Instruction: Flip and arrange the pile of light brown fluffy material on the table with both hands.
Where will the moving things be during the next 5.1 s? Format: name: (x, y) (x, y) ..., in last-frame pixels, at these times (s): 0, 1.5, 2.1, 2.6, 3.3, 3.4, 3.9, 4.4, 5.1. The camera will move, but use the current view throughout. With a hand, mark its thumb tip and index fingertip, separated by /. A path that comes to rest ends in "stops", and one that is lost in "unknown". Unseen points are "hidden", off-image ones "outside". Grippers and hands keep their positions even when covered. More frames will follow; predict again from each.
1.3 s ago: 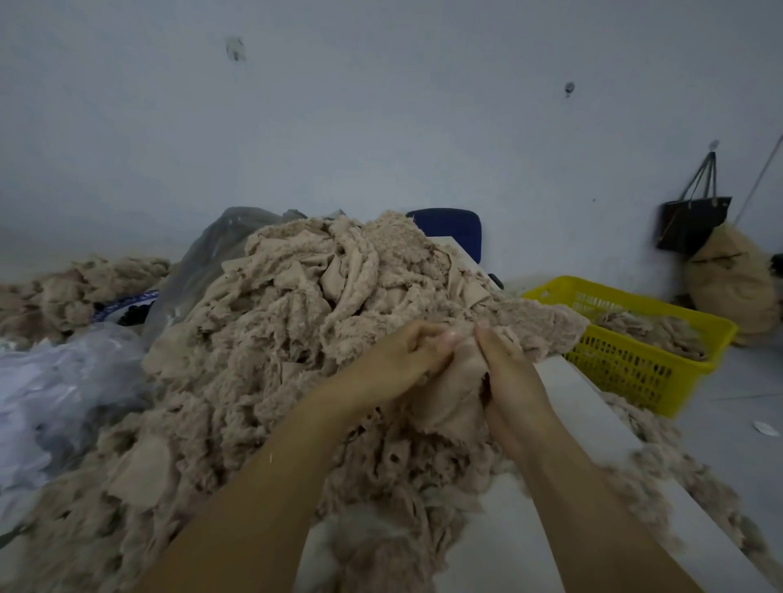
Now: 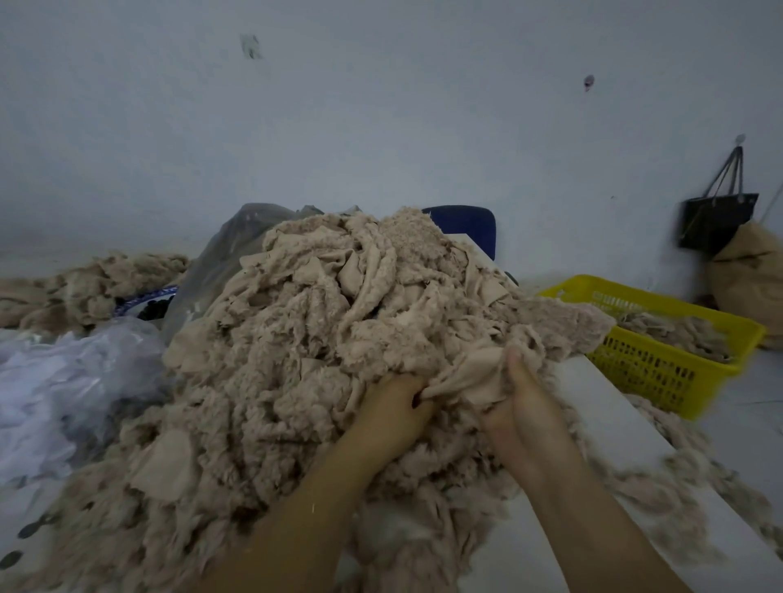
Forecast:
small light brown fluffy scrap: hidden hidden (516, 396) (582, 349) hidden hidden hidden hidden hidden
left hand: (442, 397)/(430, 405) (354, 345)/(349, 339) (405, 387)/(407, 373) (475, 473)/(484, 398) (423, 341)/(431, 339) (475, 406)/(483, 391) (419, 330)/(438, 345) (402, 335)/(417, 318) (402, 427)/(425, 395)
right hand: (511, 345)/(479, 344) (519, 331)/(492, 342) (511, 402)/(519, 400) (583, 332)/(562, 336) (482, 370)/(471, 395) (471, 354)/(443, 377) (470, 358)/(474, 340) (469, 344)/(469, 338) (505, 327)/(498, 322)

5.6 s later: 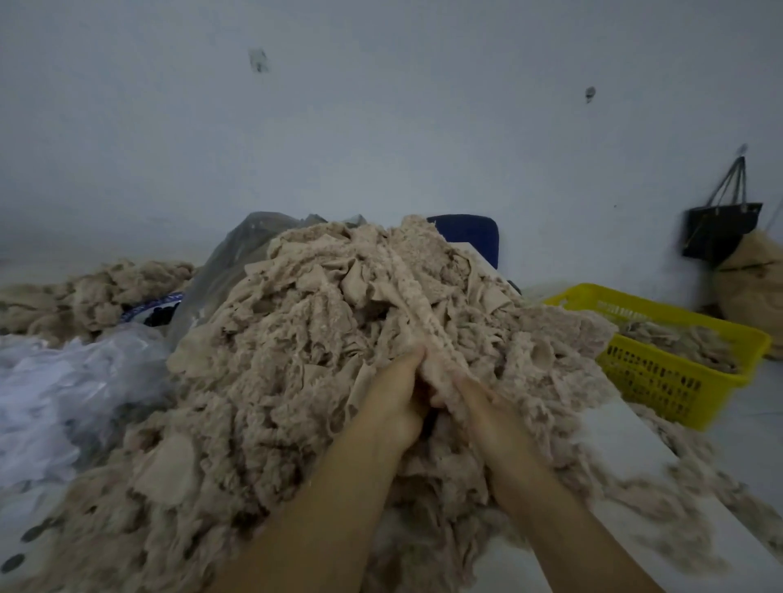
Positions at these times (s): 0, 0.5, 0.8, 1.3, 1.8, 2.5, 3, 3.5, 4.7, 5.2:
light brown fluffy fabric pile: (422, 355) (421, 358) (422, 363) (411, 370) (420, 369) (414, 373) (451, 369) (413, 357) (374, 367) (377, 354)
left hand: (429, 345)/(447, 355) (406, 357)/(421, 349) (423, 353)/(424, 359) (377, 314)/(392, 321) (374, 316)/(391, 327) (343, 321)/(350, 328) (447, 336)/(455, 367) (401, 283)/(416, 289) (312, 273)/(333, 266) (344, 269)/(378, 268)
right hand: (454, 369)/(428, 392) (454, 359)/(442, 377) (470, 333)/(450, 357) (453, 327)/(459, 330) (482, 355)/(485, 373) (523, 343)/(500, 349) (528, 324)/(490, 338) (411, 370)/(419, 380) (462, 388)/(466, 423) (397, 384)/(389, 383)

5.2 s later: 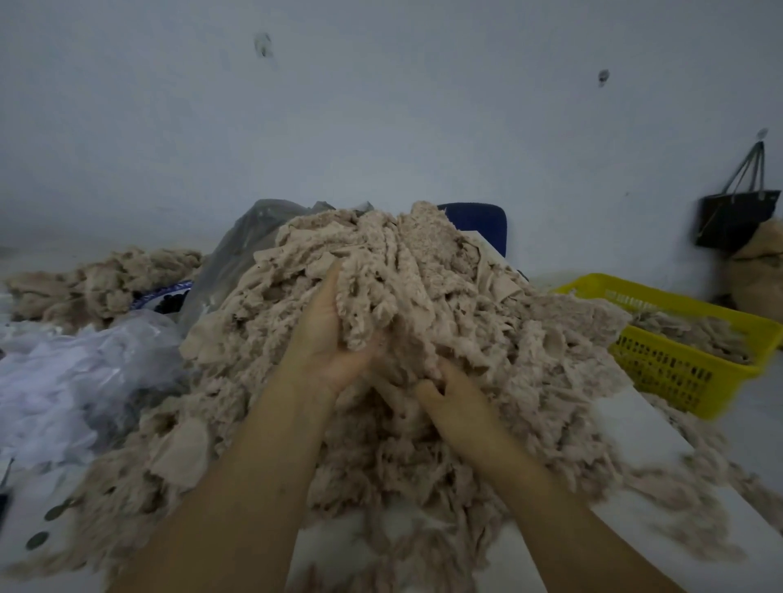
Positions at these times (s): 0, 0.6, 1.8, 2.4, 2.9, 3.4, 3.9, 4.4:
light brown fluffy fabric pile: (391, 342) (429, 350) (449, 370) (445, 364) (434, 355) (420, 367) (442, 363) (447, 367)
long light brown fluffy strip: hidden hidden (485, 390) (532, 380) (684, 298) hidden hidden hidden
left hand: (358, 256)/(393, 255) (473, 353)/(444, 364) (453, 341)/(480, 359) (427, 348)/(443, 371) (431, 347)/(427, 368) (413, 322)/(428, 329) (431, 326)/(446, 320) (413, 357)/(438, 360)
right hand: (411, 373)/(403, 372) (469, 333)/(457, 347) (474, 379)/(454, 383) (530, 364)/(534, 385) (555, 317)/(535, 323) (437, 385)/(444, 424) (466, 354)/(460, 351) (498, 336)/(473, 338)

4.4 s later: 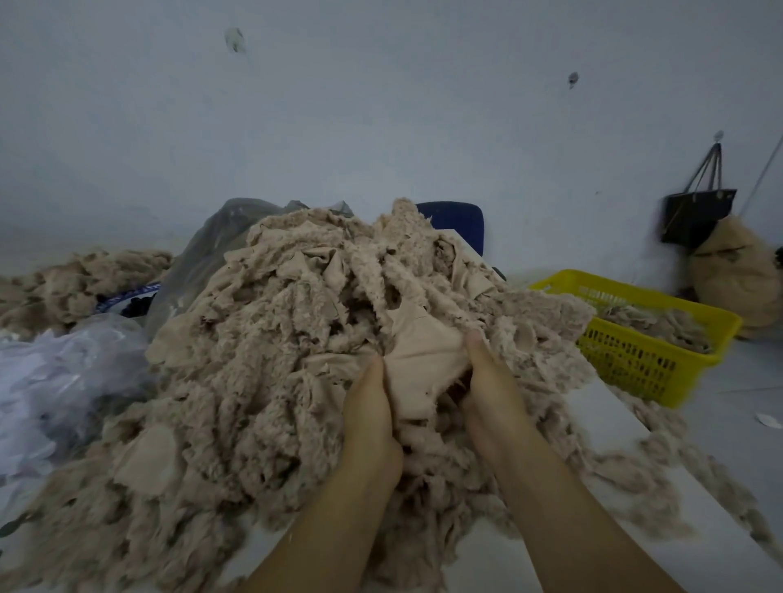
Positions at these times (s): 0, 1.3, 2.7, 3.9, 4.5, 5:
light brown fluffy fabric pile: (416, 361) (414, 371) (401, 362) (408, 356) (406, 355) (431, 353)
left hand: (382, 352)/(407, 355) (390, 311)/(404, 325) (350, 271)/(370, 260) (403, 321)/(415, 340) (366, 318)/(388, 322) (489, 389)/(489, 383)
right hand: (464, 330)/(442, 332) (465, 335)/(439, 346) (441, 364)/(432, 378) (490, 343)/(470, 383) (531, 360)/(508, 372) (465, 361)/(446, 363)

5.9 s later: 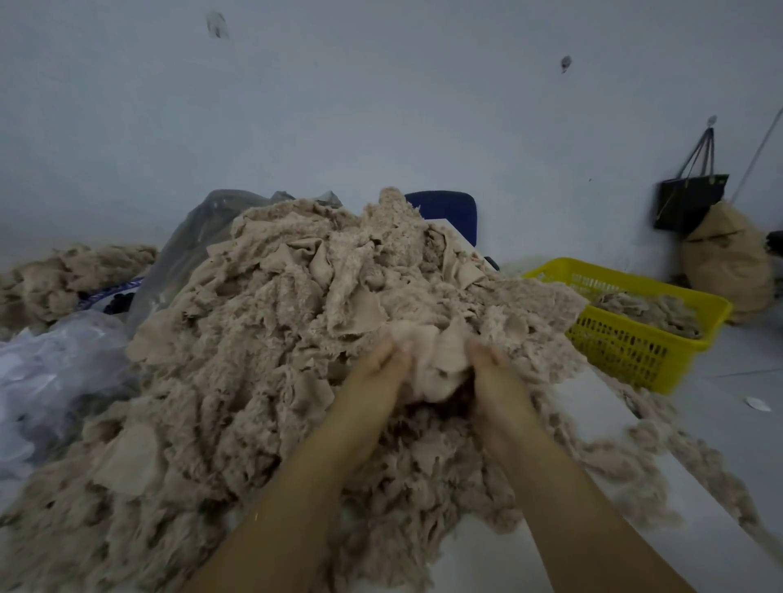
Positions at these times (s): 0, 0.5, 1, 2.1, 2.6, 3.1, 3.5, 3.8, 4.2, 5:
light brown fluffy fabric pile: (422, 361) (415, 356) (426, 360) (392, 335) (370, 326) (371, 348) (364, 347) (355, 357) (373, 352) (399, 364)
left hand: (409, 341)/(428, 352) (291, 318)/(295, 317) (383, 339)/(382, 325) (374, 268)/(392, 277) (340, 240)/(369, 239) (316, 244)/(298, 251) (332, 254)/(322, 260) (269, 258)/(271, 263) (372, 279)/(390, 267) (389, 362)/(368, 374)
right hand: (464, 337)/(446, 341) (538, 320)/(516, 312) (487, 325)/(485, 361) (409, 354)/(403, 362) (388, 342)/(395, 327) (445, 377)/(432, 376) (366, 367)/(367, 339) (451, 356)/(454, 378) (432, 307)/(425, 298) (531, 319)/(515, 329)

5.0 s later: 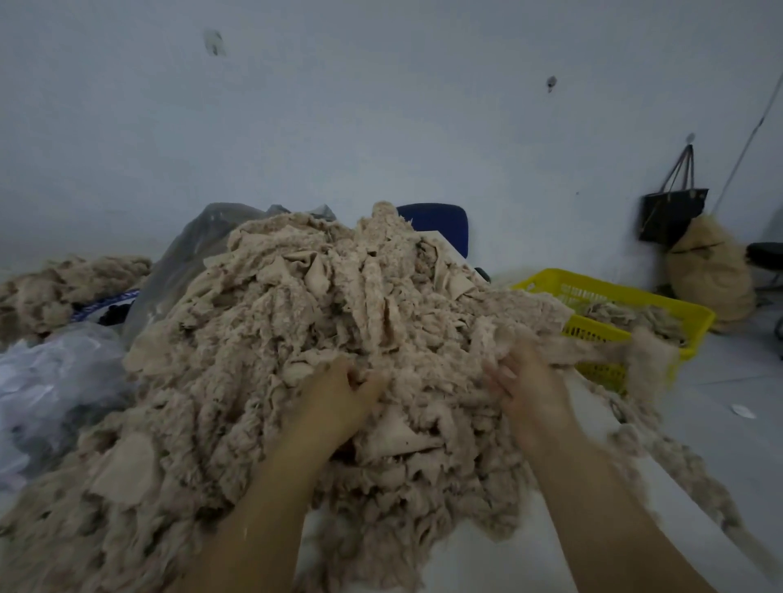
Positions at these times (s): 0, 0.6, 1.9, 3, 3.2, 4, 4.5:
light brown fluffy fabric pile: (391, 373) (375, 369) (353, 357) (362, 372) (379, 362) (362, 374) (341, 378)
left hand: (382, 371)/(361, 383) (328, 318)/(356, 316) (306, 294)/(308, 309) (330, 307)/(344, 333) (395, 353)/(375, 366) unknown
right hand: (517, 328)/(502, 338) (414, 366)/(393, 364) (400, 375)/(398, 377) (401, 347)/(396, 357) (404, 346)/(406, 358) (498, 380)/(492, 381) (392, 396)/(403, 406)

